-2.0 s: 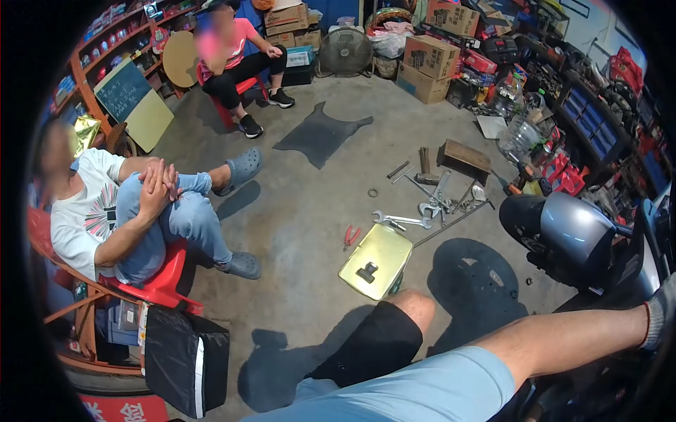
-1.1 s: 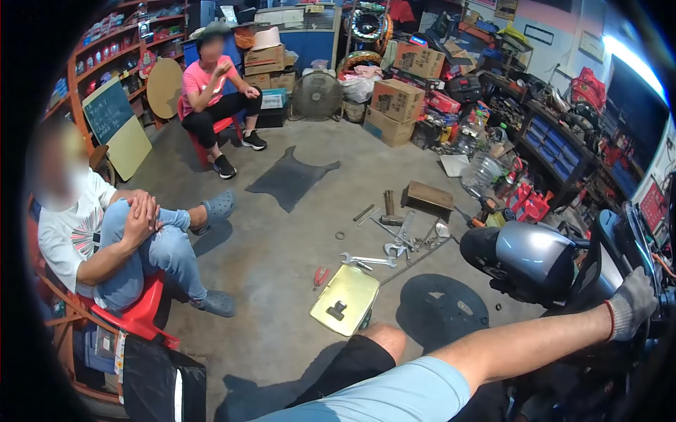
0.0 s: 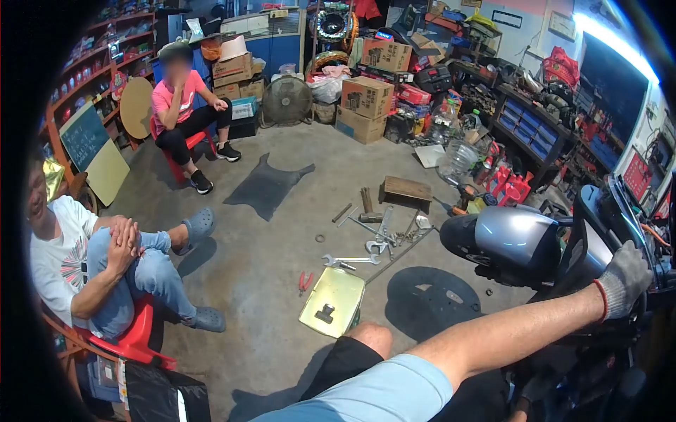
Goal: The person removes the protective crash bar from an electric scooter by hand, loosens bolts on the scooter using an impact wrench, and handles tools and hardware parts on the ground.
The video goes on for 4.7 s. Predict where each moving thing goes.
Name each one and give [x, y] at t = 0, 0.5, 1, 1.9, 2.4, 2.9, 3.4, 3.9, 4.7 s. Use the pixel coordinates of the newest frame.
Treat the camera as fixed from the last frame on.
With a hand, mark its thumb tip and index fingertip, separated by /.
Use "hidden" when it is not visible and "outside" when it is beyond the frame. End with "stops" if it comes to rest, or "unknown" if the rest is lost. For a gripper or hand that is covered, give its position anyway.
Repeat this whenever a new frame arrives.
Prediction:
black tubular crash bar: [625, 325] [628, 324] [627, 322] [589, 312] [591, 309] [586, 312] [586, 319] [600, 328] [603, 326]
left hand: [636, 285]/[634, 282] [635, 285]/[634, 282] [636, 283]/[635, 282] [637, 306]/[653, 296] [647, 322]/[652, 311] [646, 296]/[652, 288] [627, 302]/[640, 275] [628, 302]/[638, 278] [628, 309]/[634, 284]
right hand: [544, 371]/[557, 368] [547, 372]/[558, 368] [542, 374]/[552, 372] [550, 373]/[550, 370] [550, 374]/[549, 372] [548, 373]/[548, 371] [555, 365]/[557, 362] [604, 330]/[610, 325] [608, 332]/[614, 325]

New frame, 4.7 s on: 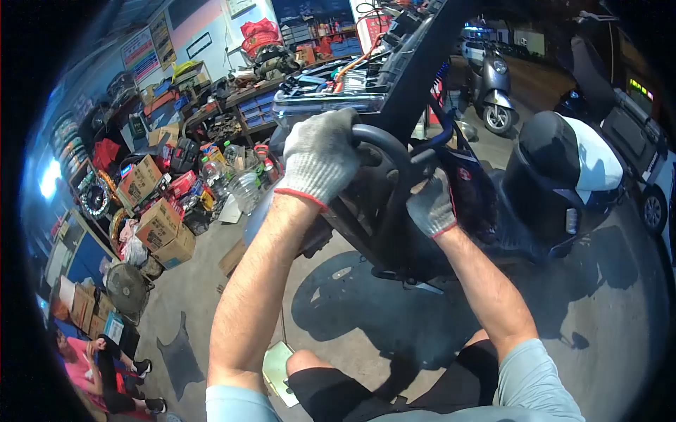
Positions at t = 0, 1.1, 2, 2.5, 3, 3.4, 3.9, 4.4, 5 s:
black tubular crash bar: [375, 195] [384, 191] [412, 177] [403, 186] [396, 182] [407, 176] [386, 191] [349, 200] [380, 206]
left hand: [371, 155]/[348, 136] [353, 146]/[344, 133] [346, 145]/[343, 135] [349, 146]/[341, 135] [346, 145]/[343, 134] [345, 146]/[343, 137] [348, 137]/[345, 127] [368, 143]/[362, 119] [385, 155]/[384, 129]
right hand: [403, 182]/[397, 172] [441, 256]/[446, 252] [440, 259]/[443, 251] [424, 259]/[430, 254] [424, 255]/[428, 248] [425, 259]/[431, 252] [424, 261]/[426, 258] stops

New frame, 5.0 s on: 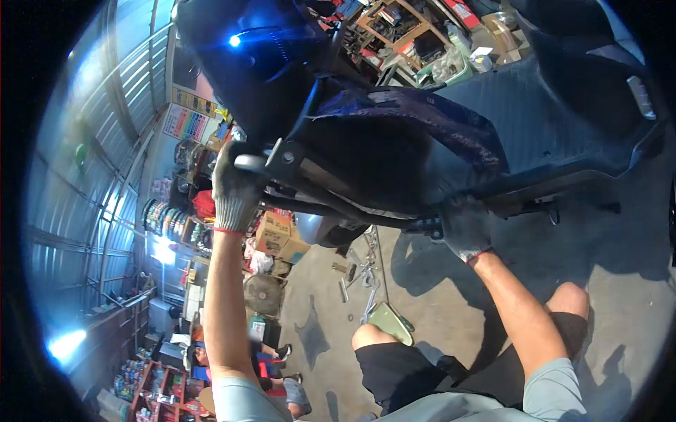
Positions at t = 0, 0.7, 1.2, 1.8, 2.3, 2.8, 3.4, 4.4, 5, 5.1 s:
black tubular crash bar: [312, 195] [330, 192] [333, 192] [313, 195] [312, 195] [317, 195] [320, 194] [333, 164] stops
left hand: [269, 165]/[255, 148] [245, 166]/[231, 149] [243, 158]/[235, 147] [264, 163]/[255, 149] [266, 164]/[255, 150] [262, 163]/[246, 143] [251, 173]/[230, 149] [343, 197]/[330, 195] [348, 198]/[330, 188] [357, 194]/[336, 187]
right hand: [443, 215]/[447, 209] [449, 213]/[451, 195] [448, 213]/[448, 198] [446, 212]/[447, 200] [447, 212]/[448, 201] [443, 215]/[444, 203] [445, 216]/[450, 209] [422, 185]/[417, 169] [353, 179]/[355, 171] [352, 180]/[351, 171]

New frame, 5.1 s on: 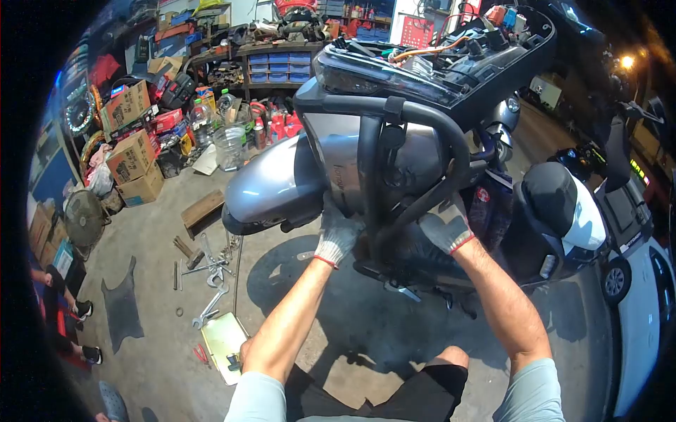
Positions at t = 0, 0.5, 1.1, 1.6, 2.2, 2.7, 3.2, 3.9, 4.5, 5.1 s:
black tubular crash bar: [382, 174] [386, 173] [405, 166] [424, 166] [436, 164] [406, 171] [408, 168] [415, 164] [369, 178] [347, 181]
left hand: [369, 213]/[340, 188] [365, 212]/[337, 191] [358, 239]/[342, 222] [347, 248]/[343, 237] [348, 235]/[346, 225] [335, 179]/[332, 176] [319, 163]/[334, 159] [336, 183]/[334, 181] [365, 197]/[337, 178] [366, 198]/[362, 197]
right hand: [416, 210]/[414, 200] [417, 212]/[416, 202] [420, 208]/[418, 202] [402, 240]/[399, 230] [411, 249]/[416, 243] [405, 246]/[410, 241] [407, 246]/[412, 244] [409, 249]/[416, 242] stops

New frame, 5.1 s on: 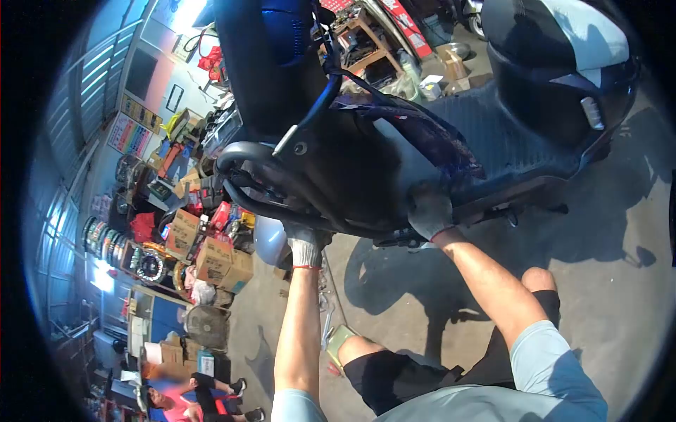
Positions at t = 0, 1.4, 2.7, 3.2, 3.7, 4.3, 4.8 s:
black tubular crash bar: [290, 200] [286, 197] [288, 214] [292, 208] [295, 213] [294, 193] [298, 187]
left hand: [311, 202]/[312, 201] [303, 200]/[314, 200] [303, 209]/[306, 206] [317, 206]/[321, 199] [310, 211]/[314, 203] [317, 204]/[316, 201] [330, 200]/[305, 201]
right hand: [405, 200]/[411, 193] [328, 185]/[334, 178] [423, 183]/[421, 180] [422, 189]/[417, 180] [422, 185]/[419, 181] [353, 194]/[358, 186] [317, 182]/[321, 172]

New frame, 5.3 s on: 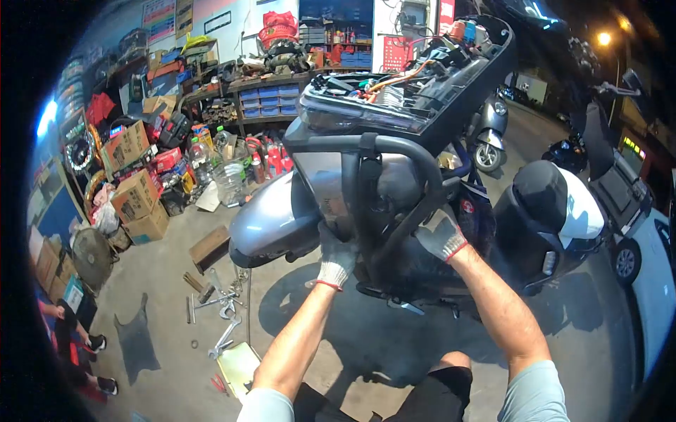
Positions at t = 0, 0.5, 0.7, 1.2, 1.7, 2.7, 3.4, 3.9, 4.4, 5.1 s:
black tubular crash bar: [364, 200] [373, 197] [372, 195] [364, 202] [372, 205] [359, 200] [354, 201] [358, 199] [408, 172] hidden
left hand: [363, 232]/[333, 215] [362, 234]/[332, 219] [362, 234]/[331, 217] [362, 235]/[333, 214] [358, 233]/[342, 213] [361, 232]/[339, 217] [366, 237]/[336, 219] [369, 239]/[329, 218] [361, 246]/[334, 224] outside
right hand: [410, 220]/[411, 216] [468, 177]/[452, 173] [467, 180]/[450, 176] [459, 178]/[444, 177] [457, 178]/[443, 176] [442, 173]/[432, 179] [438, 172]/[429, 179] [445, 174]/[433, 183] [446, 199]/[443, 187] [476, 185]/[482, 159]

